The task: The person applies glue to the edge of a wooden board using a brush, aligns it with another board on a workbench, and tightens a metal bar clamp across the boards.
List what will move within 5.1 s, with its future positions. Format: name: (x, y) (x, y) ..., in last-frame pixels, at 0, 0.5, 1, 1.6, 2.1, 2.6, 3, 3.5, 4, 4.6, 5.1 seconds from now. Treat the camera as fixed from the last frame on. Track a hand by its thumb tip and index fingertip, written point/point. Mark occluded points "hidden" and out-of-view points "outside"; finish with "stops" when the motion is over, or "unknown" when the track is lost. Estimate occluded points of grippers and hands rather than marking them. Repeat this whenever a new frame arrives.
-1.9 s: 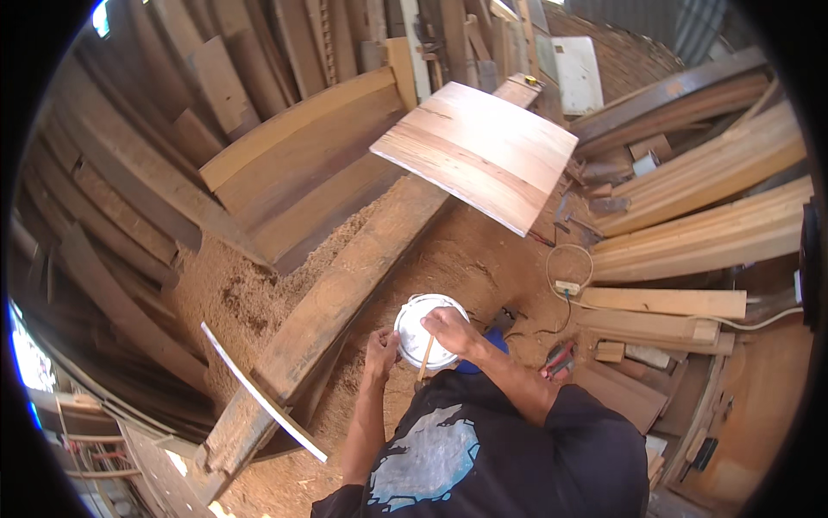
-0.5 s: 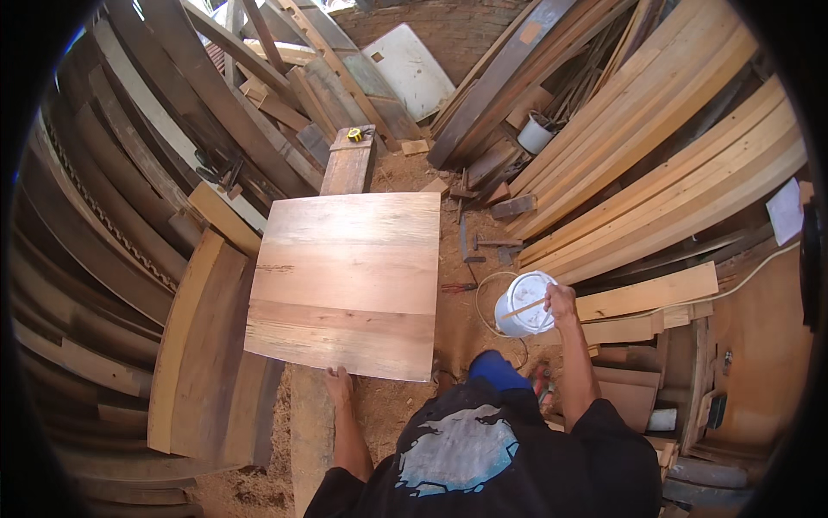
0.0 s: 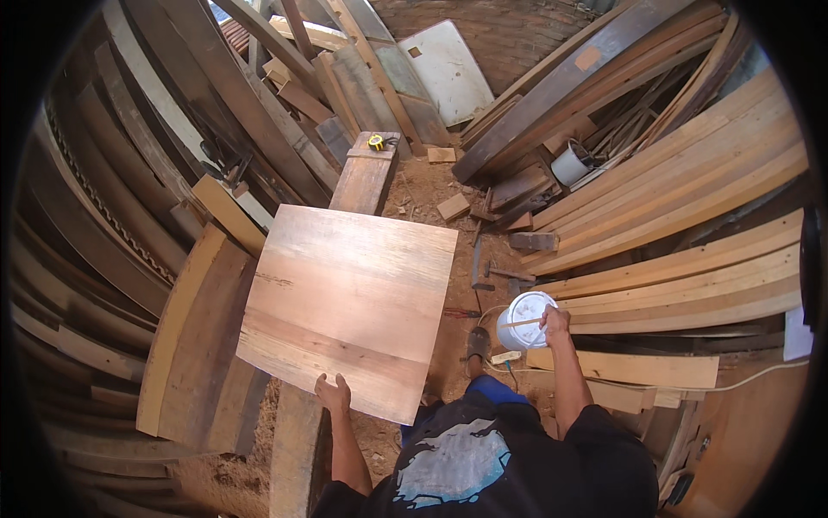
white glue bucket with a stick on its lid: (528, 321) (520, 282) (527, 255) (469, 184) (442, 137) (451, 164) (460, 174) (442, 162) (435, 168) (450, 176) (491, 211)
left hand: (340, 376)/(324, 376) (378, 367)/(358, 364) (370, 351)/(351, 348) (360, 300)/(337, 303) (355, 287)/(335, 298) stops
right hand: (546, 308)/(544, 312) (537, 273)/(537, 277) (547, 223)/(548, 230) (481, 172)/(482, 175) (448, 137)/(449, 140) (460, 152)/(461, 155) (467, 169)/(467, 173) (451, 156)/(451, 160) (440, 167)/(444, 172) (462, 173)/(463, 177) (502, 185)/(504, 190)

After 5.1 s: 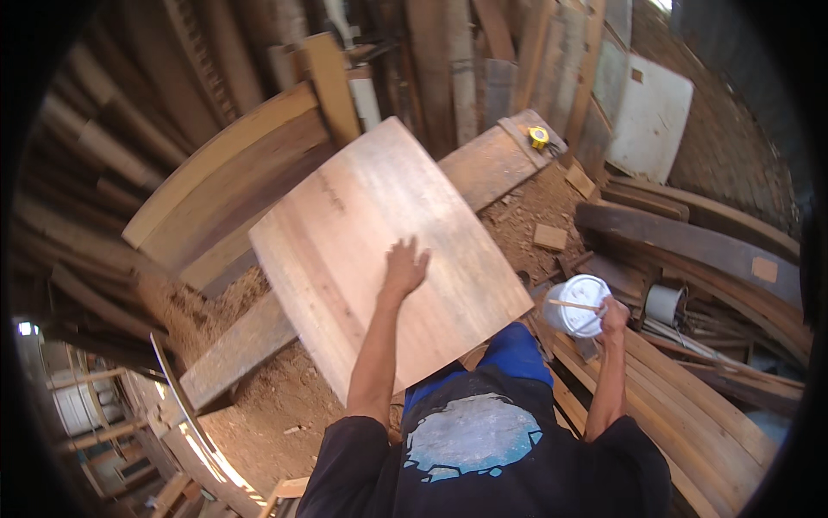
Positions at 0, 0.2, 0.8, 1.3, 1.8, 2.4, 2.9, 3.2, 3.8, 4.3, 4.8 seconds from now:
white glue bucket with a stick on its lid: (578, 307) (590, 341) (304, 389) (297, 495) outside (360, 495) (356, 465) (357, 463) (391, 489) (413, 481) (421, 466)
red electric planer: hidden hidden (430, 449) (430, 449) (430, 449) (430, 449) (426, 444) (430, 437) (448, 433) (441, 429) (441, 429)
left hand: (430, 256)/(413, 239) (414, 319)/(410, 305) (411, 420)/(415, 416) (447, 457)/(456, 446) (478, 491)/(483, 485) (444, 464)/(450, 463) (430, 441)/(430, 447) (436, 436)/(437, 439) (447, 422)/(441, 428) (446, 441)/(452, 445) (446, 462)/(452, 460)
right hand: (608, 298)/(605, 303) (635, 300)/(626, 302) (334, 309)/(334, 304) (263, 462)/(271, 457) (332, 507)/(340, 504) (356, 477)/(361, 471) (353, 447)/(359, 439) (351, 447)/(355, 440) (402, 476)/(403, 470) (419, 470)/(421, 466) (414, 454)/(416, 448)

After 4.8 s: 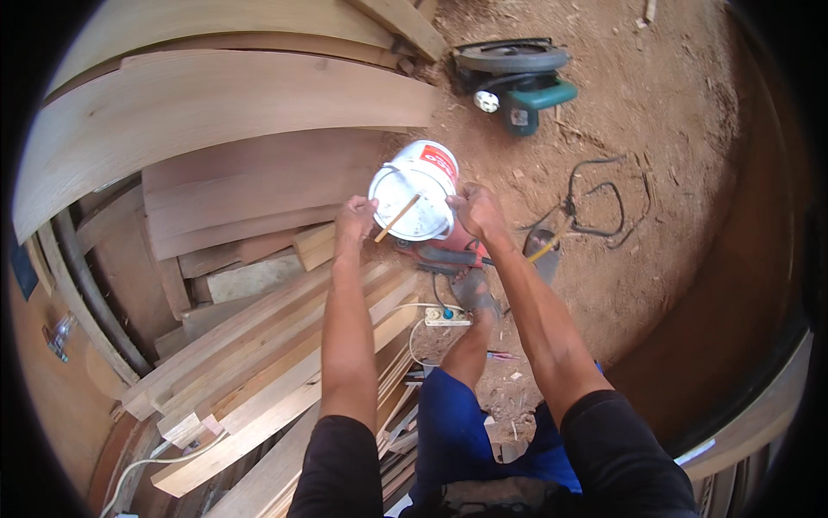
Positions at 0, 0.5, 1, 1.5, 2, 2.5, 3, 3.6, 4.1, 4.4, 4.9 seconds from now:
left hand: (372, 203)/(368, 204) (394, 274)/(389, 275) (450, 345)/(447, 333) (395, 260)/(397, 264) unknown
right hand: (450, 201)/(456, 204) (554, 300)/(554, 304) (667, 405)/(654, 401) (713, 328)/(702, 336) (783, 282)/(774, 275) unknown

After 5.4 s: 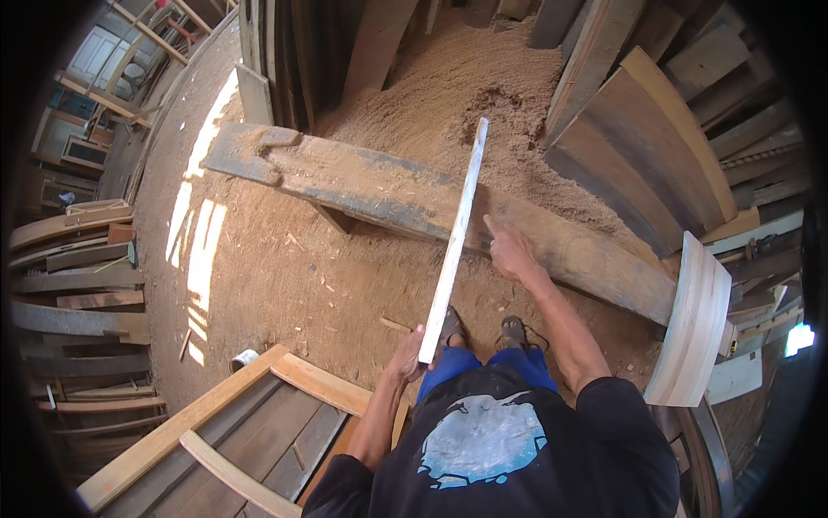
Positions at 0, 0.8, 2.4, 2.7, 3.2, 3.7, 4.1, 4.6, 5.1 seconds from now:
long narrow wooden strip with glued edge: (457, 238) (641, 258) (656, 285) (662, 299) (664, 307) (662, 313) stops
left hand: (420, 324)/(442, 337) (568, 318)/(566, 336) (642, 229)/(637, 231) (659, 250)/(655, 247) (662, 263)/(658, 260) (661, 254)/(653, 253) (667, 258)/(663, 257) (664, 254)/(659, 253) (664, 256)/(658, 250)
right hand: (496, 247)/(487, 226) (579, 362)/(572, 349) (613, 384)/(606, 381) (607, 399)/(602, 397) (609, 409)/(604, 405) (608, 409)/(605, 407) stops

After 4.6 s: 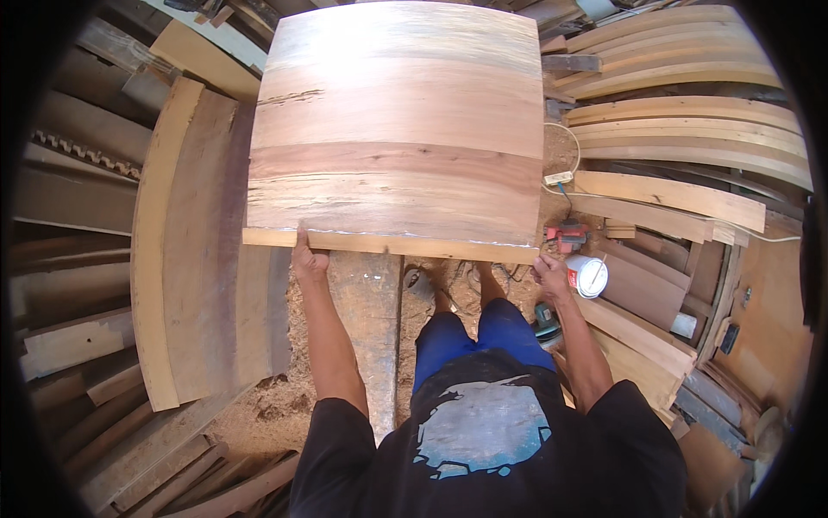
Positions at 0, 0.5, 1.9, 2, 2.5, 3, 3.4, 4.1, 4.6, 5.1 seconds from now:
left hand: (298, 228)/(301, 222) (301, 228)/(299, 222) (337, 303)/(331, 298) (341, 305)/(332, 300) (350, 308)/(323, 307) (377, 310)/(363, 313) (380, 305)/(363, 316) (381, 304)/(368, 317) (384, 292)/(381, 293) (419, 273)/(411, 290)
right hand: (533, 258)/(527, 257) (535, 258)/(531, 251) (545, 306)/(544, 302) (548, 309)/(549, 303) (565, 302)/(566, 300) (626, 249)/(626, 255) (615, 213)/(614, 216) (615, 133)/(616, 144) (626, 161)/(627, 159) (611, 90)/(610, 88)

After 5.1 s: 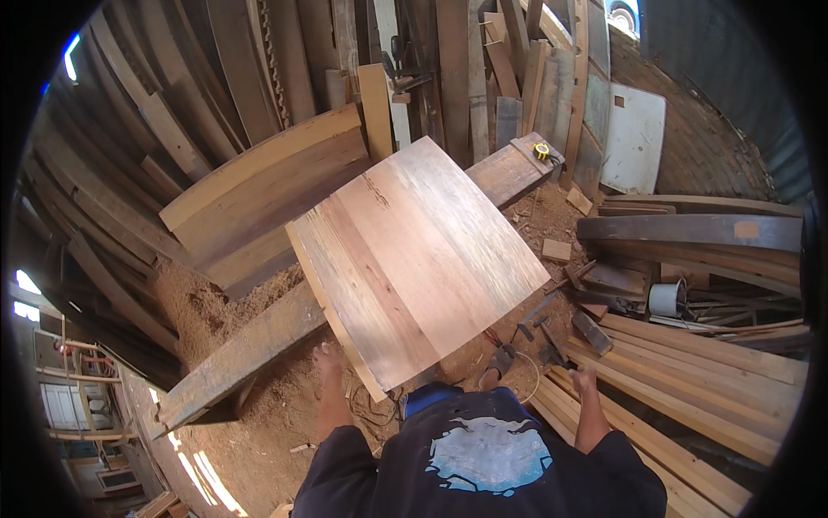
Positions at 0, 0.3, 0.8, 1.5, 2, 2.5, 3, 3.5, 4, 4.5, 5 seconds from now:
long dark metal bar clamp: (414, 80) (414, 80) (414, 80) (414, 80) (414, 80) (414, 80) (414, 80) (414, 80) (410, 82) (434, 88) (451, 40)
left hand: (324, 345)/(314, 349) (352, 357)/(334, 356) (374, 325)/(353, 321) (392, 314)/(368, 313) unknown
right hand: (569, 371)/(573, 370) (563, 291)/(567, 289) (567, 320)/(569, 324) (530, 262)/(534, 257) (547, 226)/(550, 224) (549, 216)/(550, 222) (471, 138)/(471, 137) (409, 64)/(415, 56) (400, 57)/(409, 57) (427, 73)/(431, 81) (441, 21)/(446, 35)

